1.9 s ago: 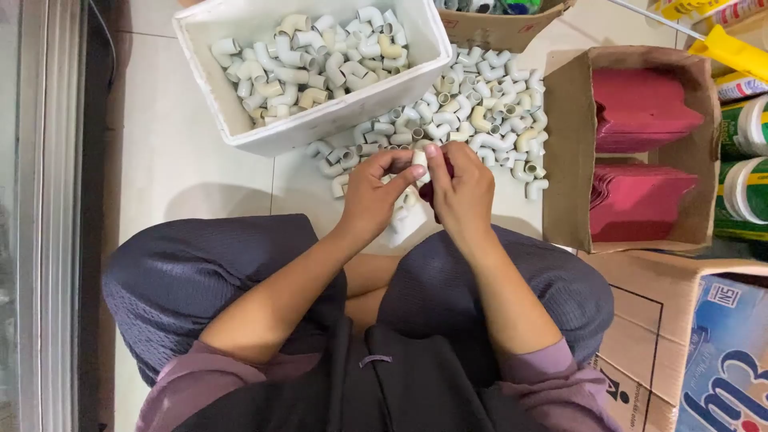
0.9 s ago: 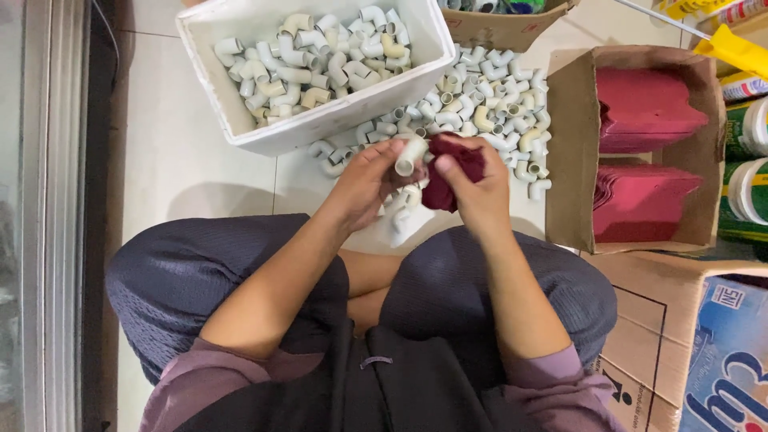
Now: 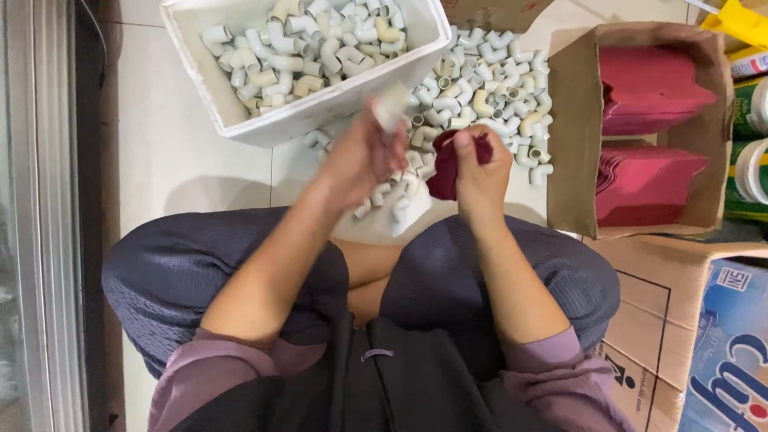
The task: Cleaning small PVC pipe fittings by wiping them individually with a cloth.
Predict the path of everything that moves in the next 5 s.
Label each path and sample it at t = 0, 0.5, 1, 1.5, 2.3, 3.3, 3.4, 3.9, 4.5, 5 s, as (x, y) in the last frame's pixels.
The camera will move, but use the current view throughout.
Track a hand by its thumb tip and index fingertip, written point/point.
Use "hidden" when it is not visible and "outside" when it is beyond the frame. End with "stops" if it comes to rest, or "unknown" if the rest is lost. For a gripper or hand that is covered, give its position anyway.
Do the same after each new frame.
dark red cloth: (454, 164) (451, 153) (444, 152) (428, 172) (442, 158) (448, 150) (431, 154) (409, 179) (412, 162) (428, 176)
white PVC elbow fitting: hidden hidden hidden (405, 162) hidden hidden (380, 155) (389, 158) (394, 138) (315, 65)
left hand: (372, 95)/(402, 129) (328, 166)/(310, 130) (338, 164)/(327, 146) (413, 174)/(413, 155) (399, 176)/(390, 178) (375, 191)/(359, 187) (387, 162)/(379, 157) (393, 164)/(392, 142) (400, 151)/(390, 125) (312, 78)/(328, 79)
right hand: (458, 129)/(451, 146) (437, 152)/(456, 127) (429, 150)/(445, 120) (421, 139)/(419, 142) (423, 139)/(440, 132) (439, 128)/(447, 122) (426, 131)/(434, 121) (405, 150)/(400, 139) (413, 149)/(417, 110) (432, 145)/(420, 147)

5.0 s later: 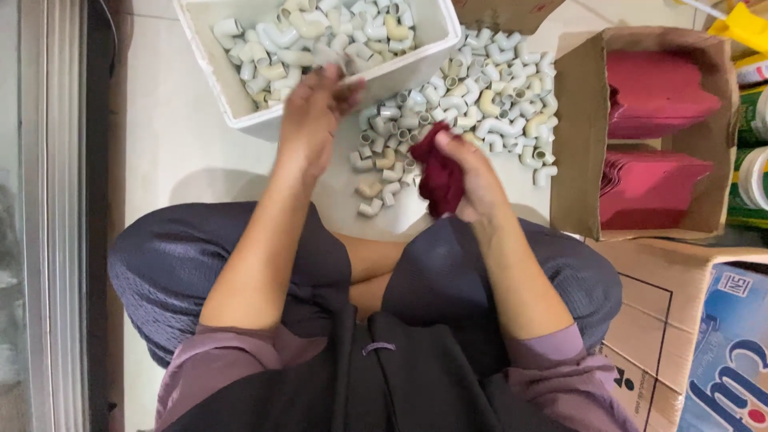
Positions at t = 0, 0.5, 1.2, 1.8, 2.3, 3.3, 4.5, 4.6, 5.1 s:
dark red cloth: (438, 170) (494, 132) (459, 142) (434, 171) (437, 171) (440, 168) (475, 155) (483, 143) (485, 136)
white PVC elbow fitting: (441, 199) (444, 190) (411, 146) (411, 148) (415, 139) (421, 157) hidden hidden hidden
left hand: (327, 70)/(341, 72) (449, 205)/(454, 204) (405, 141)/(402, 129) (420, 151)/(406, 130) (416, 148)/(415, 147) (421, 165)/(419, 150) (458, 176)/(467, 173) (461, 181)/(474, 173) (328, 140)/(316, 129)
right hand: (443, 140)/(430, 142) (487, 119)/(507, 115) (459, 120)/(463, 105) (413, 163)/(418, 137) (417, 157)/(435, 156) (428, 147)/(436, 146) (471, 128)/(465, 124) (490, 116)/(477, 119) (534, 97)/(472, 104)

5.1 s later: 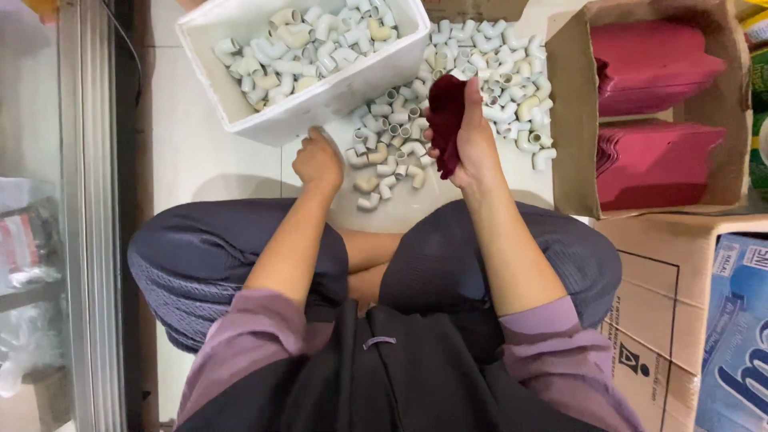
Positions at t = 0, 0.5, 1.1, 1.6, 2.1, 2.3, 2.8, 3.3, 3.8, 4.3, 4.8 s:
dark red cloth: (446, 122) (429, 139) (381, 143) (393, 138) (389, 159) (404, 163) (403, 160) (395, 157) (459, 117) (427, 138) (403, 159)
white PVC elbow fitting: (313, 143) (316, 138) (338, 142) (374, 149) (367, 129) (376, 137) (384, 136) (363, 94) (338, 44) hidden hidden
left hand: (325, 147)/(313, 138) (329, 139)/(303, 150) (377, 136)/(391, 138) (377, 143)/(392, 164) (375, 137)/(375, 135) (387, 146)/(380, 131) (383, 144)/(391, 133) (390, 154)/(394, 153) (337, 50)/(337, 49) (392, 133)/(406, 150) (387, 177)/(383, 151)
right hand: (482, 79)/(435, 95) (458, 99)/(424, 114) (384, 143)/(377, 113) (389, 145)/(372, 123) (381, 158)/(378, 138) (391, 146)/(391, 142) (392, 163)/(399, 157) (380, 160)/(381, 134) (448, 108)/(465, 90) (439, 110)/(422, 107) (456, 99)/(463, 76)

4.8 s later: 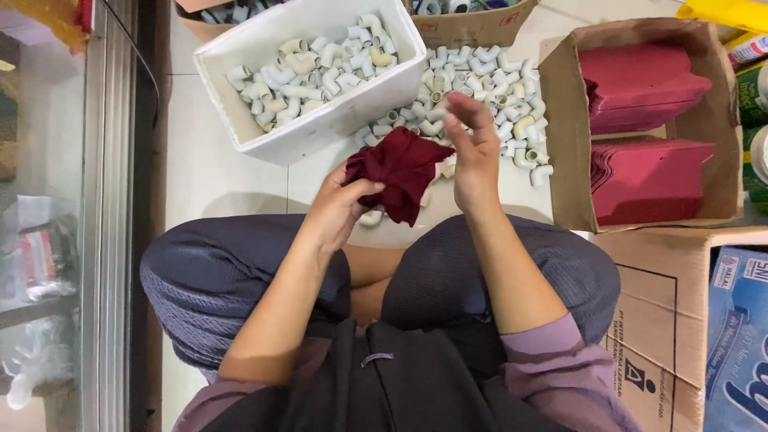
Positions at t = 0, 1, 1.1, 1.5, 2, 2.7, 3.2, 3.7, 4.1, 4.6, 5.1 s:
dark red cloth: (397, 170) (435, 150) (430, 150) (385, 152) (368, 155) (398, 170) (399, 151) (425, 152) (455, 137) (440, 150) (394, 175)
white PVC elbow fitting: hidden hidden hidden hidden hidden (378, 147) (386, 158) (367, 126) hidden hidden hidden
white PVC elbow fitting: hidden hidden hidden hidden (324, 161) (324, 161) (324, 161) (332, 158) (336, 157) (341, 156) (362, 162)
left hand: (383, 187)/(379, 163) (362, 188)/(359, 175) (360, 186)/(358, 177) (369, 150)/(385, 157) (361, 151)/(386, 165) (381, 152)/(381, 147) (381, 156)/(387, 147) (359, 124)/(361, 129) (371, 120)/(363, 132) (358, 173)/(345, 169) (373, 176)/(369, 158)
right hand: (446, 114)/(451, 93) (442, 115)/(437, 122) (450, 113)/(437, 119) (373, 161)/(372, 128) (366, 163)/(361, 142) (375, 170)/(381, 153) (371, 166)/(392, 124) (399, 157)/(404, 141) (463, 124)/(445, 107) (427, 133)/(435, 131) (390, 148)/(377, 145)

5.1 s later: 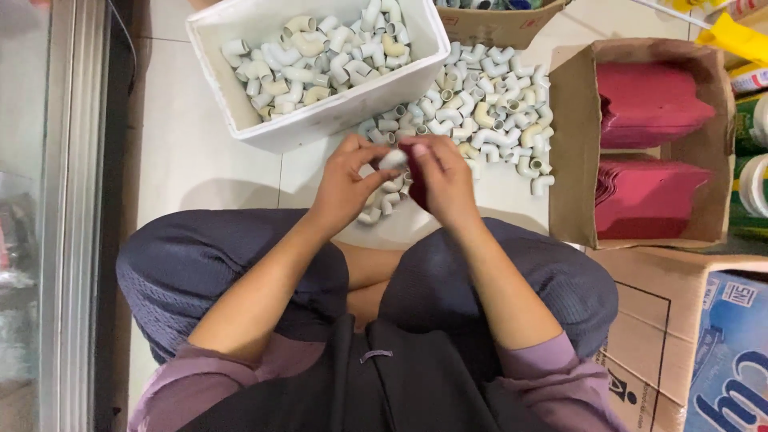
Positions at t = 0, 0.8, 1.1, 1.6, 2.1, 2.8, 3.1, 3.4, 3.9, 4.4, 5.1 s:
dark red cloth: (418, 175) (419, 183) (411, 167) (446, 167) (455, 151) (448, 155) (396, 152) (439, 164) (439, 155) (416, 170) (435, 166)
white PVC elbow fitting: (392, 161) (391, 151) (384, 156) (338, 58) hidden hidden hidden hidden hidden hidden hidden
cream PVC elbow fitting: (370, 196) (370, 196) (370, 196) (370, 196) (370, 190) (369, 181) (386, 170) (414, 152) (400, 148) (405, 144) (404, 155)
left hand: (396, 175)/(393, 155) (384, 158)/(394, 157) (401, 166)/(392, 144) (330, 71)/(324, 50) (356, 202)/(356, 201) (364, 193)/(360, 187) (382, 168)/(393, 162) (405, 166)/(420, 167) (375, 147)/(400, 162) (401, 154)/(408, 162) (399, 160)/(410, 162)
right hand: (417, 147)/(402, 141) (388, 182)/(406, 172) (403, 164)/(397, 139) (452, 137)/(441, 130) (468, 122)/(454, 131) (435, 145)/(448, 128) (383, 165)/(374, 142) (453, 136)/(437, 124) (439, 147)/(436, 125) (403, 166)/(405, 152) (415, 162)/(425, 140)

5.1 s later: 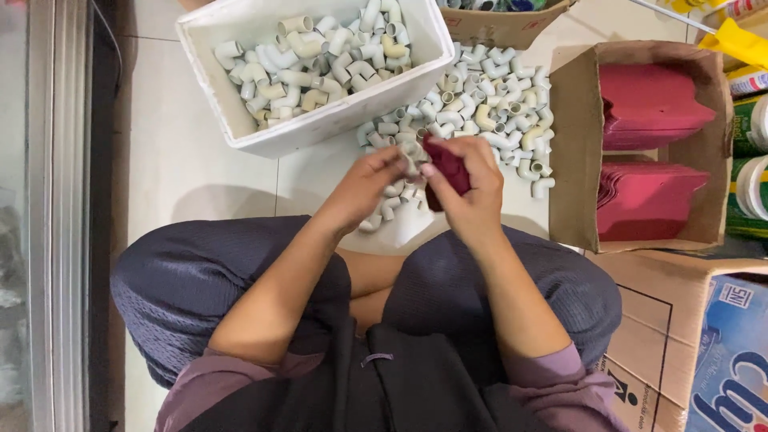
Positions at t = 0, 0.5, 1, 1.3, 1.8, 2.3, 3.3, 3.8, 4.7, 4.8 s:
dark red cloth: (445, 170) (473, 189) (416, 156) (417, 137) (418, 155) (475, 134) (430, 148) (440, 160) (438, 186) (435, 187)
cream PVC elbow fitting: (410, 156) (392, 147) hidden hidden hidden hidden hidden hidden hidden hidden
left hand: (405, 162)/(416, 164) (389, 135)/(407, 152) (425, 166)/(415, 142) (402, 158)/(395, 130) (409, 164)/(405, 146) (397, 184)/(386, 161) (399, 159)/(413, 157) (398, 154)/(423, 179) (416, 166)/(416, 137) (427, 174)/(422, 136)
right hand: (424, 166)/(435, 143) (445, 195)/(451, 180) (427, 163)/(418, 127) (451, 159)/(457, 143) (430, 171)/(447, 165) (466, 139)/(479, 132) (427, 147)/(420, 131) (456, 146)/(439, 131) (414, 174)/(424, 163) (410, 178)/(421, 174)

